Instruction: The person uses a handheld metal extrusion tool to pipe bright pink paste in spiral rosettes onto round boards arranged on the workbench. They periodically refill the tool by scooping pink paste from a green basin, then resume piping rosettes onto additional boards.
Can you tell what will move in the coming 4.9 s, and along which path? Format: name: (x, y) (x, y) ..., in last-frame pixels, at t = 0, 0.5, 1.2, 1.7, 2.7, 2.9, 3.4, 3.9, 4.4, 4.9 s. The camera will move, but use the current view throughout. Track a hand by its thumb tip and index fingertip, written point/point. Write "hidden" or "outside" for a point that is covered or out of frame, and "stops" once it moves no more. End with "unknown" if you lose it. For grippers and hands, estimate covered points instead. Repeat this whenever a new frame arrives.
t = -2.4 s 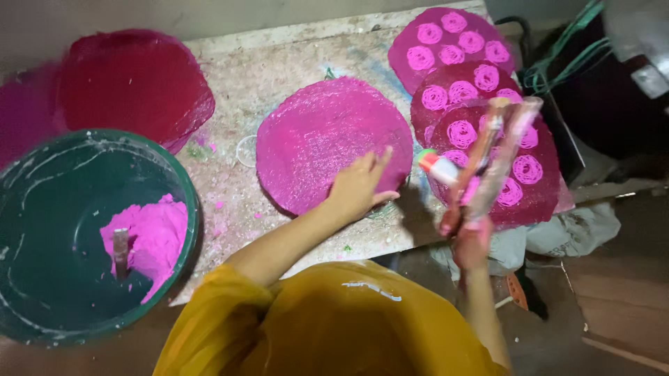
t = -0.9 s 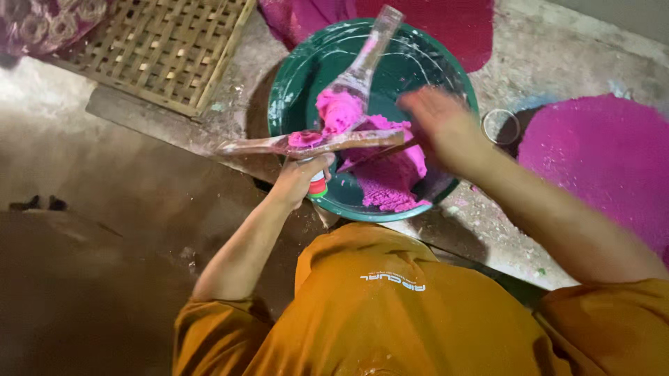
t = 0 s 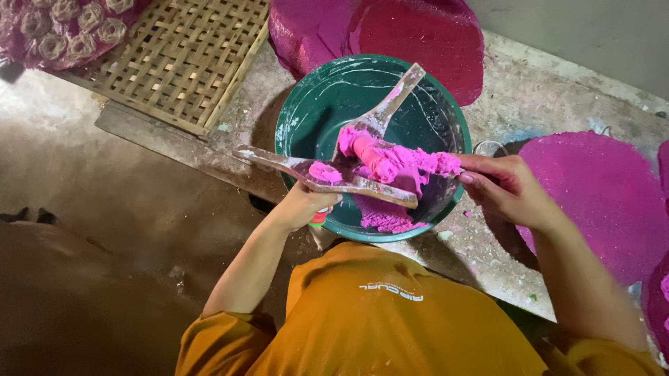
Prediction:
two-handled dough extrusion press: (345, 167) (332, 170) (333, 169) (336, 167) (307, 154) (302, 158) (298, 169) (293, 168) (293, 166) (297, 157)
small flat metal spatula: (437, 164) (425, 186) (434, 199) (434, 199) (399, 185) (398, 184) (449, 216) (392, 244) (393, 234) (403, 234)
left hand: (338, 197)/(337, 188) (338, 203)/(338, 176) (337, 202)/(337, 181) (341, 195)/(332, 153) (329, 165)/(300, 135) (326, 167)/(293, 138) (321, 173)/(294, 149) (315, 171)/(292, 149) (316, 170)/(280, 141) (319, 161)/(291, 135)
right hand: (466, 176)/(453, 161) (418, 181)/(422, 173) (465, 152)/(469, 151) (442, 181)/(444, 153) (401, 200)/(411, 179) (420, 195)/(429, 184) (479, 223)/(493, 226) (420, 261)/(421, 259) (417, 246)/(415, 244) (451, 249)/(455, 248)

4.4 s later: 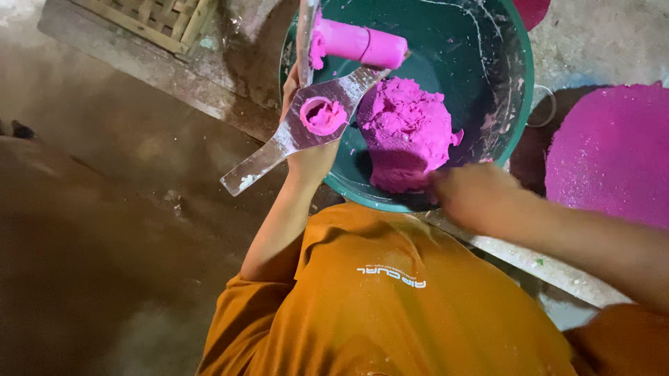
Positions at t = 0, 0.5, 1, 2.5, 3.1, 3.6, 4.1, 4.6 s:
two-handled dough extrusion press: (321, 100) (328, 89) (325, 77) (363, 42) (388, 78) (373, 78) (338, 53) (329, 29)
small flat metal spatula: (420, 182) (435, 185) (389, 145) (422, 60) (417, 90) (406, 100) (416, 90) (398, 149)
left hand: (349, 106)/(307, 64) (354, 95)/(323, 58) (353, 86)/(312, 41) (380, 69)/(359, 17) (389, 97)/(384, 30) (387, 109)/(384, 55) (354, 71)/(334, 34) (344, 80)/(343, 67)
right hand: (448, 199)/(445, 195) (490, 210)/(492, 208) (422, 167)/(422, 164) (450, 96)/(437, 72) (441, 109)/(433, 99) (448, 121)/(441, 103) (424, 97)/(417, 73) (431, 119)/(431, 65)

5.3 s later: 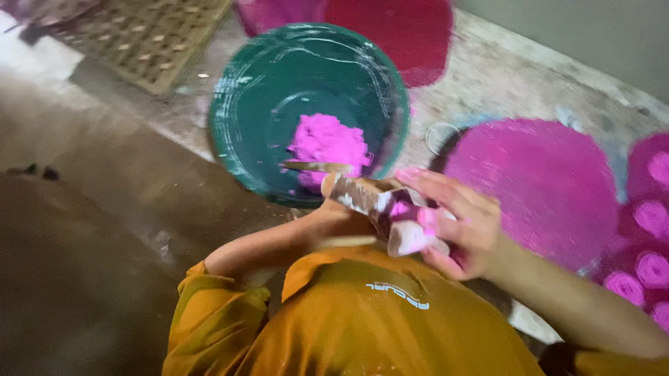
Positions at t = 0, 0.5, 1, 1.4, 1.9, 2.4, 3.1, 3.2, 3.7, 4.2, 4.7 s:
two-handled dough extrusion press: (395, 212) (558, 222) (543, 207) (536, 205) (541, 195) (528, 192) (534, 165) (518, 155) (512, 149) (525, 143) (556, 138)
left hand: (406, 234)/(418, 207) (495, 223)/(563, 161) (473, 137)/(488, 133) (464, 128)/(478, 135) (472, 119)/(489, 127) (462, 167)/(473, 170) (460, 92)/(484, 100) (446, 89)/(464, 99) (443, 84)/(460, 97) (468, 90)/(487, 106) (471, 180)/(463, 159)
right hand: (422, 234)/(418, 203) (631, 264)/(538, 252) (586, 239)/(549, 262) (568, 234)/(553, 258) (570, 225)/(560, 248) (560, 221)/(544, 232) (566, 188)/(547, 219) (547, 180)/(536, 206) (539, 174)/(534, 201) (559, 166)/(550, 189) (583, 164)/(565, 180)

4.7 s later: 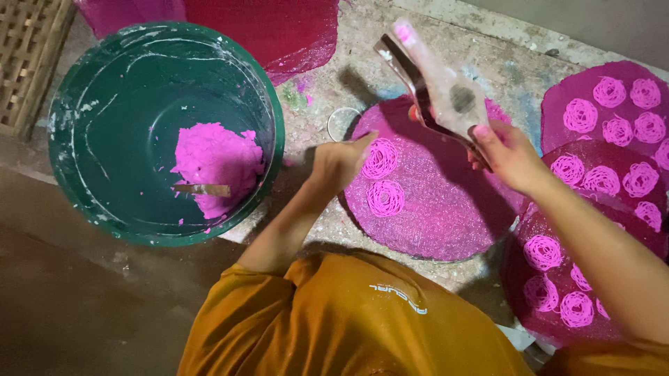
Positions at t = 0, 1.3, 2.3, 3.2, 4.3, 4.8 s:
two-handled dough extrusion press: (452, 102) (447, 93) (468, 120) (441, 144) (497, 114) (369, 153)
left hand: (377, 160)/(369, 137) (356, 27)/(378, 50) (395, 78)/(413, 76) (359, 75)/(379, 99) (408, 160)/(427, 140) (343, 180)/(342, 135)
right hand: (478, 128)/(469, 145) (476, 111)/(482, 136) (498, 145)/(492, 175) (472, 165)/(475, 183) (521, 147)/(514, 171) (400, 198)/(408, 174)

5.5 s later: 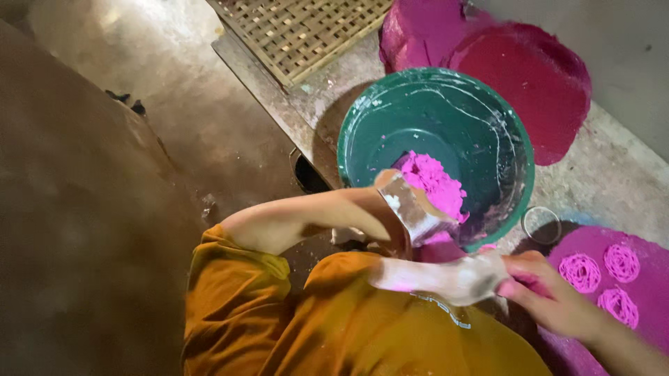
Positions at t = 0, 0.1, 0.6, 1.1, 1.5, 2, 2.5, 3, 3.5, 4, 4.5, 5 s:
two-handled dough extrusion press: (439, 249) (440, 226) (442, 180) (417, 149) (420, 167) (376, 180) (376, 184) (377, 181) (406, 198) (405, 164) (418, 156) (421, 181)
small flat metal spatula: (433, 225) (433, 225) (433, 225) (433, 225) (419, 218) (405, 210) (434, 207) (405, 242) (460, 241) (452, 199) (438, 180) (429, 201)
left hand: (415, 227)/(425, 221) (397, 190)/(404, 184) (417, 198)/(423, 200) (423, 167)/(415, 132) (418, 176)/(424, 150) (386, 184)/(381, 153) (388, 188)/(382, 160) (388, 188)/(381, 157) (415, 208)/(420, 167) (416, 178)/(421, 147) (420, 174)/(427, 137) (416, 187)/(428, 146)
right hand: (498, 288)/(480, 265) (522, 290)/(509, 267) (523, 177)/(525, 149) (477, 176)/(489, 162) (444, 201)/(430, 173) (422, 234)/(418, 219) (456, 226)/(438, 200) (423, 258)/(414, 237) (480, 249)/(472, 241) (490, 239)/(493, 223) (462, 220)/(463, 202) (443, 223)/(447, 212)

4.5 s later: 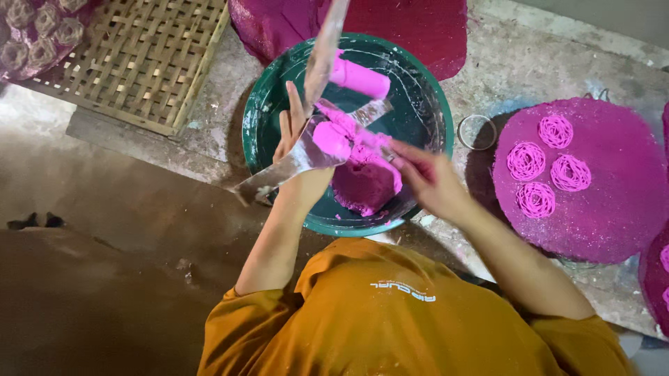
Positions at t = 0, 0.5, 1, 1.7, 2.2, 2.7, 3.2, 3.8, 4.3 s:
two-handled dough extrusion press: (324, 127) (342, 148) (324, 149) (465, 184) (631, 268) outside (642, 235) (634, 230) (631, 224)
small flat metal spatula: (361, 134) (363, 157) (342, 161) (331, 180) stops
left hand: (337, 142)/(321, 105) (340, 155)/(328, 112) (335, 168)/(323, 116) (421, 226)/(433, 210) (618, 292)/(621, 253) outside (590, 145)/(602, 146) (579, 132)/(589, 143) (565, 132)/(604, 156)
right hand: (396, 164)/(389, 146) (380, 177)/(379, 164) (374, 176)/(369, 166) (574, 160)/(507, 99) outside outside/(653, 300) outside/(636, 295) (659, 269)/(633, 286) outside/(639, 265)

